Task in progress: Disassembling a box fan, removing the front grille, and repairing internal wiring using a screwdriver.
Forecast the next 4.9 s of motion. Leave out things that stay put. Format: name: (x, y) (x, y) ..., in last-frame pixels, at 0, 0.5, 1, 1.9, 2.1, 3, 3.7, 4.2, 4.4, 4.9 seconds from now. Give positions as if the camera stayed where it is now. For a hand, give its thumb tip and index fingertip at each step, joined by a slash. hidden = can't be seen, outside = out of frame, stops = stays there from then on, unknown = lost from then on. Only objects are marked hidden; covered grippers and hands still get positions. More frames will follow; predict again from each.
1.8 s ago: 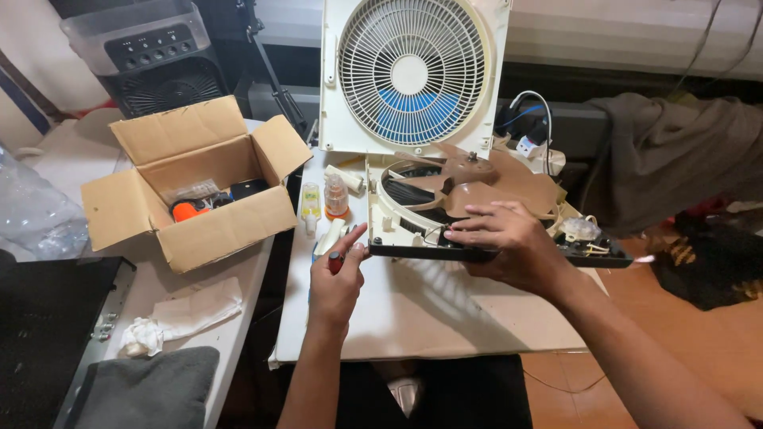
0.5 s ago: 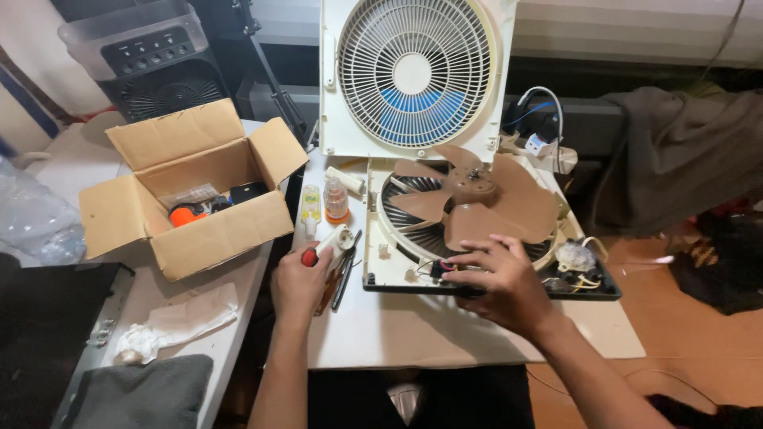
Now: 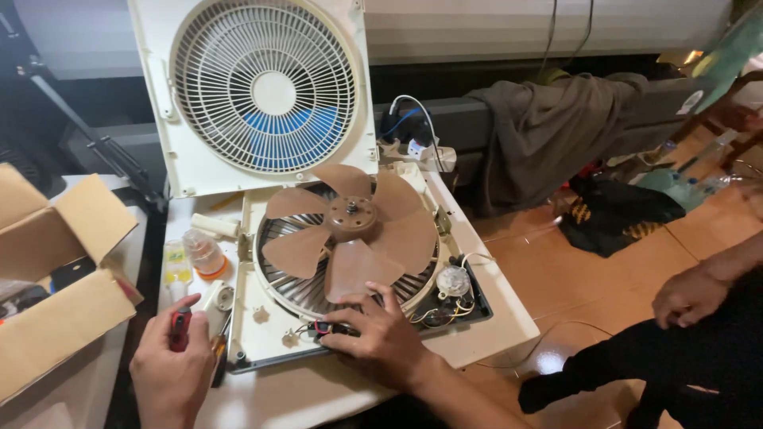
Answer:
red-handled screwdriver: (180, 327) (265, 322) (258, 317) (240, 311) (240, 307) (430, 288) (430, 300) (444, 311) stops
left hand: (199, 317)/(201, 297) (284, 315)/(288, 296) (274, 312)/(273, 291) (232, 292)/(242, 282) (234, 288)/(240, 275) (434, 296)/(437, 275) (435, 310)/(438, 283) (446, 320)/(451, 298) (450, 324)/(446, 303) (450, 324)/(451, 315)
right hand: (331, 337)/(324, 339) (420, 277)/(414, 268) (456, 277)/(444, 270) (463, 298)/(443, 287) (464, 302)/(442, 290) (465, 295)/(443, 287) (460, 299)/(442, 292) (460, 302)/(444, 300) (462, 302)/(443, 299) (466, 300)/(450, 293)

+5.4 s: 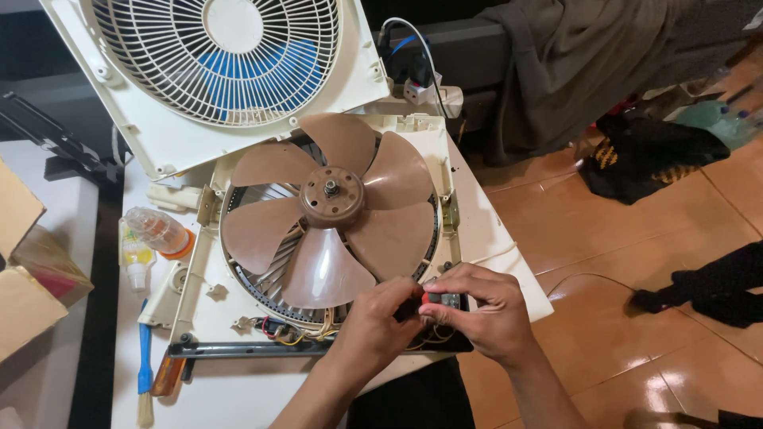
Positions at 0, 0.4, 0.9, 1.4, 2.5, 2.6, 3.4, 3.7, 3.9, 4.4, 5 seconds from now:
red-handled screwdriver: (430, 299) (433, 293) (430, 297) (428, 295) (425, 294) (429, 297) (428, 300) (414, 306) (421, 304) (409, 294) (344, 346)
left hand: (429, 313)/(417, 310) (431, 304)/(427, 307) (435, 306)/(411, 309) (432, 313)/(422, 303) (424, 305)/(434, 263) (425, 304)/(442, 281) (430, 302)/(433, 280) (426, 308)/(428, 279) (435, 314)/(430, 280) (411, 306)/(407, 282) (356, 359)/(324, 345)
right hand: (421, 313)/(427, 289) (425, 306)/(425, 283) (434, 301)/(423, 287) (440, 294)/(423, 287) (458, 266)/(442, 265) (446, 277)/(436, 278) (444, 287)/(427, 290) (422, 312)/(425, 291) (431, 308)/(433, 300) (425, 307)/(417, 295) (376, 339)/(372, 331)

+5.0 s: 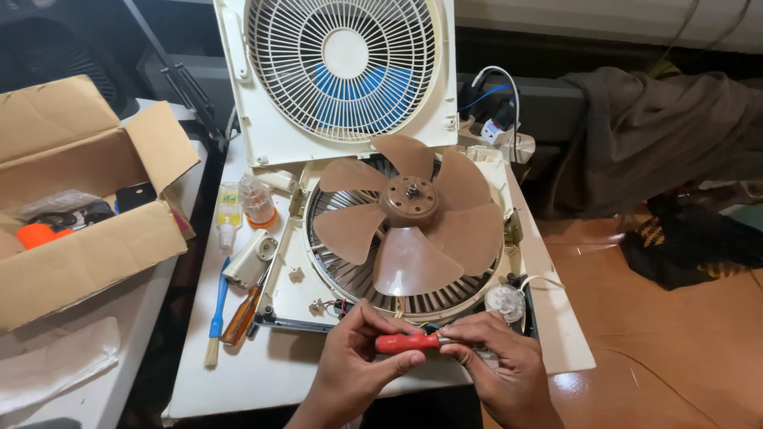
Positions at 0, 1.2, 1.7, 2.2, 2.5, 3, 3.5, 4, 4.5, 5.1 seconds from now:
red-handled screwdriver: (411, 342) (234, 315) (216, 327) (242, 349) (260, 347) stops
slim black screwdriver: (254, 328) (254, 328) (254, 328) (254, 328) (254, 328) (254, 328) (254, 314) (215, 334) (333, 312) (342, 310)
left hand: (421, 356)/(394, 336) (253, 322)/(235, 319) (225, 324)/(227, 315) (254, 352)/(244, 339) (266, 346)/(254, 342) (267, 328)/(251, 326) (266, 326)/(246, 322) (201, 345)/(208, 335) (301, 316)/(311, 307) (308, 315)/(317, 307)
right hand: (443, 343)/(440, 334) (315, 319)/(308, 314) (334, 325)/(329, 318) (349, 318)/(343, 313) (350, 318)/(344, 312) (352, 321)/(347, 313) (349, 323)/(344, 316) (351, 319)/(342, 314) (399, 308)/(393, 303) (404, 309)/(398, 300)

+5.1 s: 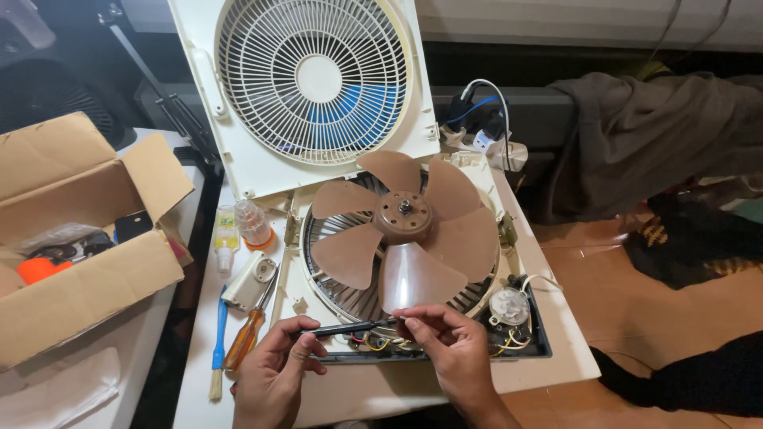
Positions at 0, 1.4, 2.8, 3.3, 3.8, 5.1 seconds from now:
slim black screwdriver: (343, 329) (480, 283) (527, 304) (516, 296) (532, 313) (522, 280)
left hand: (311, 336)/(320, 327) (481, 295)/(469, 279) (510, 321)/(520, 294) (493, 315)/(510, 288) (513, 326)/(520, 314) (372, 267)/(382, 253)
right hand: (406, 323)/(400, 315) (502, 298)/(506, 288) (532, 300)/(512, 295) (530, 300)/(509, 296) (542, 319)/(524, 294) (517, 282)/(510, 270)

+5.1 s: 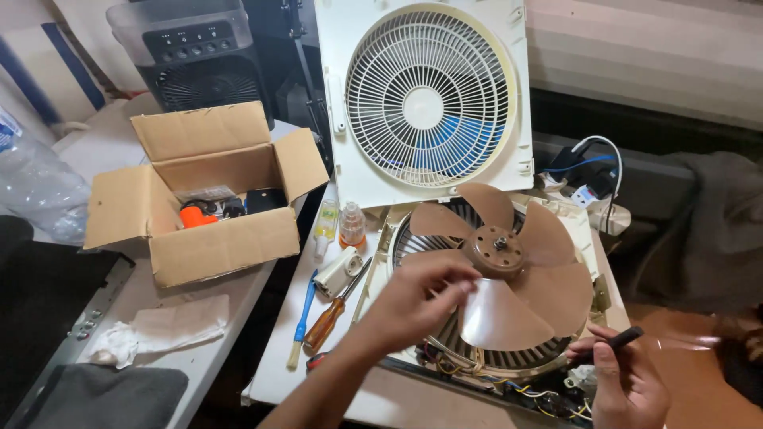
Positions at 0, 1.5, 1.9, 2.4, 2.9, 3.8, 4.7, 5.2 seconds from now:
cream fan grille cover: (422, 107) (415, 108) (437, 92) outside (510, 31) (125, 120) outside outside
slim black screwdriver: (614, 342) (591, 333) (579, 328) (616, 342) (680, 289) (350, 179) (314, 184) (302, 211)
left hand: (467, 287)/(478, 277) (356, 140)/(325, 135) (377, 118)/(356, 118) (431, 55)/(392, 62) (230, 161)/(183, 127) outside outside outside
right hand: (603, 344)/(596, 330) (581, 330)/(573, 330) (566, 327)/(560, 330) (594, 334)/(582, 337) (638, 290)/(645, 253) (322, 191)/(328, 175) (286, 201)/(295, 156) (282, 231)/(274, 196)

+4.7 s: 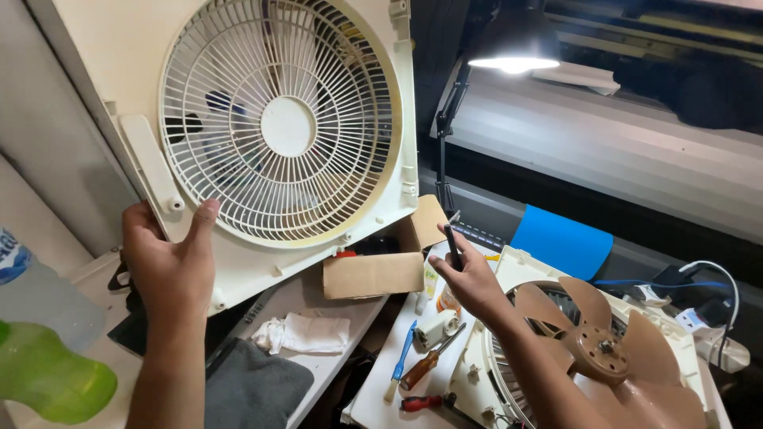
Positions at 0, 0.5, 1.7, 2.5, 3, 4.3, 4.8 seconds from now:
box fan body with brown blades: (590, 375) (590, 375) (590, 375) (590, 375) (590, 375) (609, 363) (624, 379)
cream fan grille cover: (288, 126) (288, 127) (470, 190) (720, 267) (712, 175) (626, 183) (621, 187)
slim black screwdriver: (453, 248) (437, 267) outside outside outside outside outside
left hand: (210, 202)/(176, 206) (213, 201)/(171, 200) (366, 303)/(338, 279) (544, 289)/(536, 265) (561, 202)/(551, 192) (508, 204)/(512, 206) (507, 207)/(510, 211)
right hand: (431, 257)/(439, 224) (419, 280)/(415, 250) outside/(739, 331) outside outside outside outside

